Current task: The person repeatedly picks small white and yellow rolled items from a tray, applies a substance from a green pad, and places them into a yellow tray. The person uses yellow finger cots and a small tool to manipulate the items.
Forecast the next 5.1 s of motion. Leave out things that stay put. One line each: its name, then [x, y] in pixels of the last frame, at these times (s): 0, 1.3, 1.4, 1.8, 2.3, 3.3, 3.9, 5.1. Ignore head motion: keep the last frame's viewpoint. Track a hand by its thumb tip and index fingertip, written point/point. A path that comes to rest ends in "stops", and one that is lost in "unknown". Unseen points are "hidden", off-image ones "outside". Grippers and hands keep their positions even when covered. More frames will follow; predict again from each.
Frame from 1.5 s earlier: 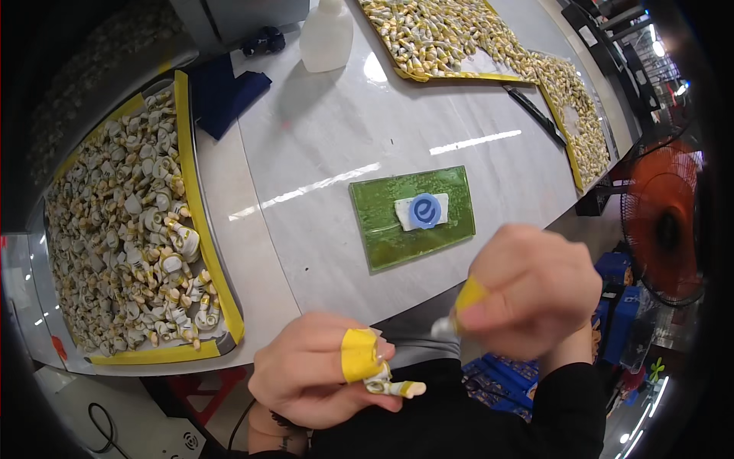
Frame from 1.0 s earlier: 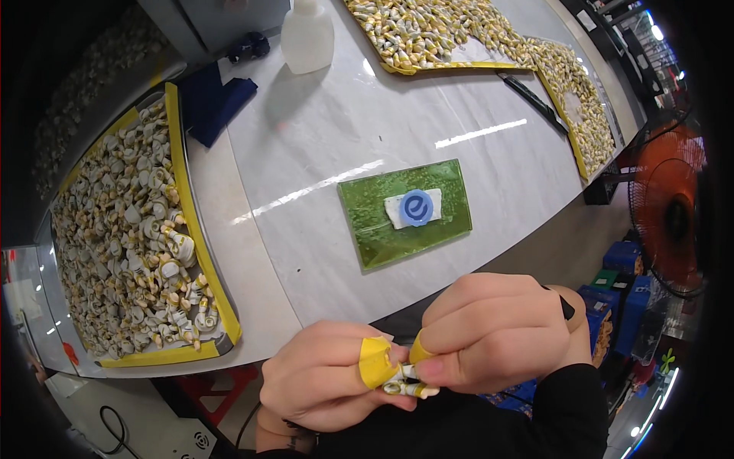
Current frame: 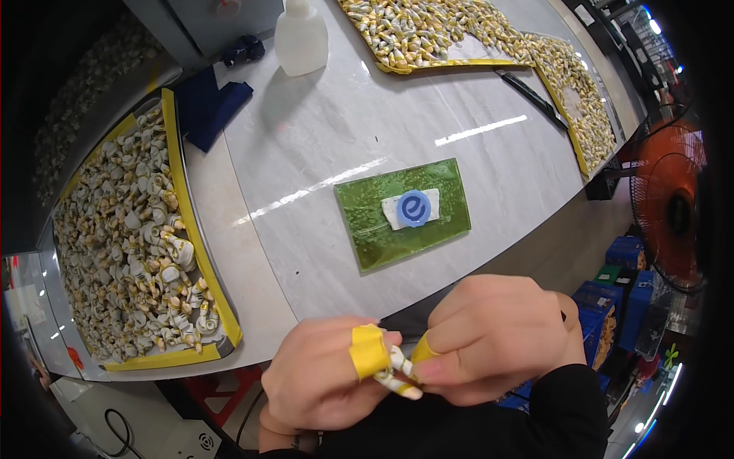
white and yellow figurine torso: hidden hidden hidden hidden [374, 420] [369, 371] [404, 373] [419, 380]
left hand: [409, 367]/[389, 347] [96, 110]/[92, 87] [102, 94]/[97, 81] [98, 118]/[95, 93] [383, 438]/[378, 407] [351, 394]/[374, 350] [385, 370]/[416, 352] [433, 393]/[415, 365]
right hand: [424, 365]/[427, 356] [483, 330]/[495, 320] [495, 319]/[508, 305] [577, 153]/[586, 138] [458, 34]/[460, 28] [450, 212]/[433, 208] [421, 361]/[418, 361] [457, 376]/[461, 385]

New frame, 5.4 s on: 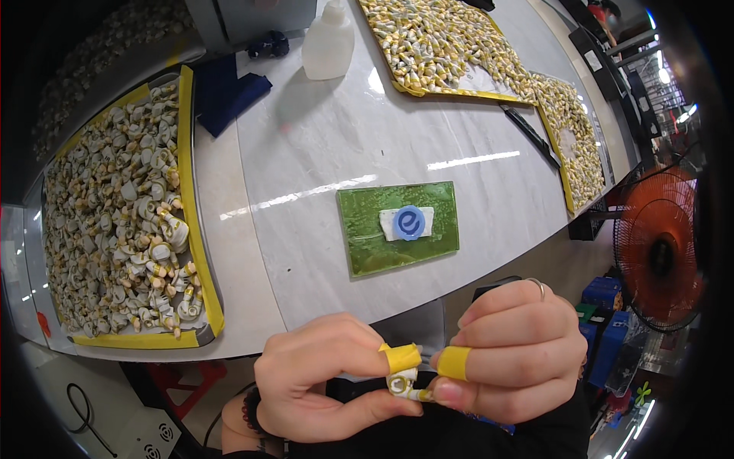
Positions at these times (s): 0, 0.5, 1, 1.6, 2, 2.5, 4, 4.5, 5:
white and yellow figurine torso: [400, 383] [406, 398] [403, 390] [343, 387] [299, 331] [300, 342] [391, 389] [395, 388] [394, 382]
small white and yellow figurine arm: [422, 395] [424, 399] [417, 389] [343, 410] [284, 340] [298, 362] hidden hidden hidden
small white and yellow figurine arm: hidden hidden hidden hidden [581, 147] hidden [403, 380] [409, 378] [408, 398]
left hand: [418, 408]/[392, 370] [410, 416]/[385, 382] [405, 406]/[387, 373] [347, 409]/[353, 357] [284, 345]/[303, 308] [285, 374]/[312, 314] [405, 395]/[389, 371] [407, 392]/[390, 366] [403, 394]/[403, 349]
right hand: [441, 380]/[442, 389] [438, 383]/[442, 386] [428, 377]/[431, 380] [582, 144]/[579, 125] [574, 143]/[574, 137] [480, 224]/[473, 210] [424, 375]/[430, 366] [426, 377]/[430, 368] [414, 386]/[422, 377]

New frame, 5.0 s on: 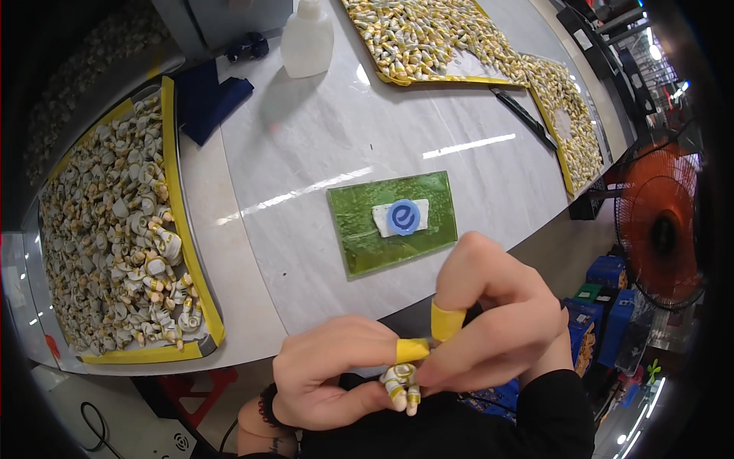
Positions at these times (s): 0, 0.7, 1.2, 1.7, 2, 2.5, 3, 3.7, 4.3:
white and yellow figurine torso: [398, 382] [407, 393] [404, 388] [123, 324] hidden hidden hidden hidden hidden
white and yellow figurine torso: hidden hidden hidden hidden hidden hidden outside [303, 363] [339, 350]
left hand: [407, 393]/[405, 347] [409, 406]/[404, 368] [406, 398]/[400, 362] [124, 336]/[111, 314] [80, 114]/[88, 78] [120, 51]/[122, 34] outside [273, 365]/[318, 352] [315, 367]/[358, 321]
right hand: [418, 385]/[425, 376] [421, 403]/[431, 390] [424, 403]/[427, 383] [491, 332]/[486, 328] [474, 327]/[466, 308] [547, 280]/[548, 272] [498, 64]/[491, 55] [449, 206]/[438, 196] [434, 235]/[428, 226]

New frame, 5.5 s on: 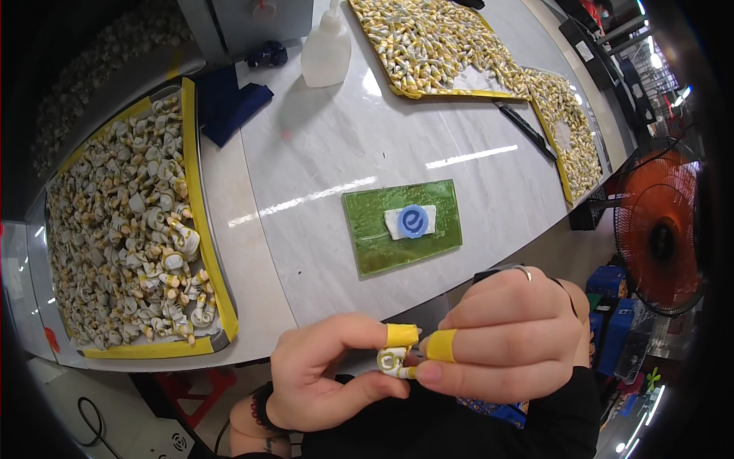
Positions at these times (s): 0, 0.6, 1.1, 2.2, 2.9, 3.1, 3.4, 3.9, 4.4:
white and yellow figurine torso: [390, 361] [346, 346] [331, 343] [340, 355] [380, 378] [384, 389] [391, 391] [390, 370] [402, 371]
small white and yellow figurine arm: [408, 373] [360, 361] [344, 358] [360, 372] [405, 387] [408, 395] [413, 401] [400, 391] hidden
small white and yellow figurine arm: hidden hidden hidden hidden [401, 360] [399, 371] [402, 377] [405, 365] [414, 385]
left hand: [403, 385]/[395, 333] [359, 376]/[352, 317] [344, 367]/[330, 316] [361, 395]/[334, 333] [406, 389]/[376, 358] [407, 387]/[378, 364] [412, 388]/[383, 367] [400, 367]/[385, 335] [406, 383]/[396, 354]
right hand: [442, 358]/[430, 365] [599, 127]/[598, 108] [565, 127]/[564, 121] [445, 237]/[431, 220] [419, 358]/[411, 348] [422, 367]/[416, 360] [428, 375]/[420, 366] [422, 364]/[425, 353] [411, 375]/[413, 358]

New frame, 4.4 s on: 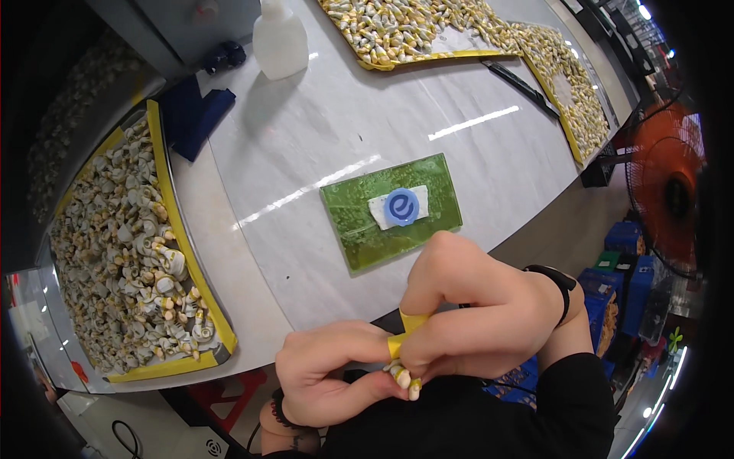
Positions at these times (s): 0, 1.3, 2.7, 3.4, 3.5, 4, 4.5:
white and yellow figurine torso: hidden hidden [353, 377] [373, 360] [380, 365] [398, 364] [403, 361]
small white and yellow figurine arm: hidden hidden hidden [388, 352] [391, 354] [406, 364] [420, 373]
left hand: [408, 385]/[395, 355] [94, 96]/[100, 84] [347, 405]/[357, 353] [340, 356]/[383, 353] [348, 354]/[388, 355] [375, 362]/[401, 346] [420, 382]/[400, 341]
right hand: [410, 379]/[409, 363] [567, 227]/[579, 212] [460, 209]/[432, 194] [413, 313]/[404, 320] [407, 326]/[391, 337] [417, 341]/[396, 340] [450, 359]/[434, 366]

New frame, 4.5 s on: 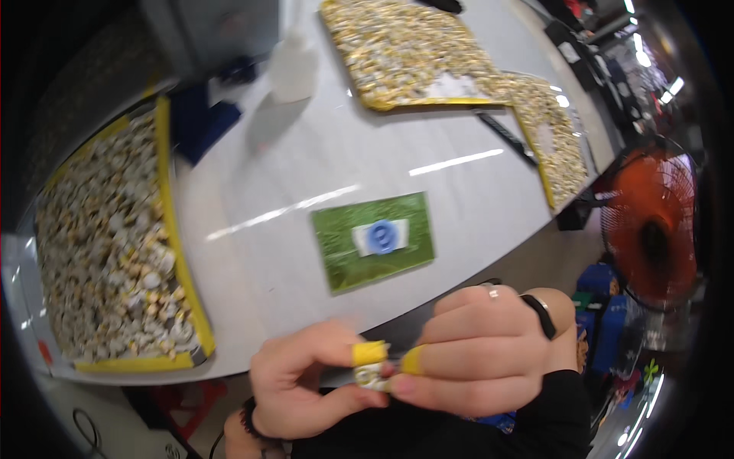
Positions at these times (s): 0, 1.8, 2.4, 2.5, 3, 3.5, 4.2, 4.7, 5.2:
white and yellow figurine torso: [368, 376] [315, 378] [345, 391] [348, 394] [365, 397] [367, 391] [366, 390] hidden hidden
small white and yellow figurine arm: [384, 386] [337, 392] [372, 401] [376, 404] [391, 407] [393, 401] hidden hidden hidden
small white and yellow figurine arm: hidden hidden [377, 367] [374, 382] [375, 387] [380, 382] [380, 404] hidden hidden
left hand: [383, 397]/[365, 358] [330, 407]/[316, 358] [366, 397]/[342, 370] [372, 401]/[349, 372] [386, 399]/[365, 372] [394, 394]/[368, 360] [371, 403]/[369, 382] [67, 211]/[66, 168] [116, 77]/[120, 52]
right hand: [412, 374]/[397, 378] [412, 237]/[396, 233] [405, 344]/[391, 343] [396, 361]/[385, 362] [394, 383]/[393, 372] [399, 376]/[396, 370] [379, 401]/[370, 386] [447, 348]/[449, 336] [500, 298]/[511, 286]

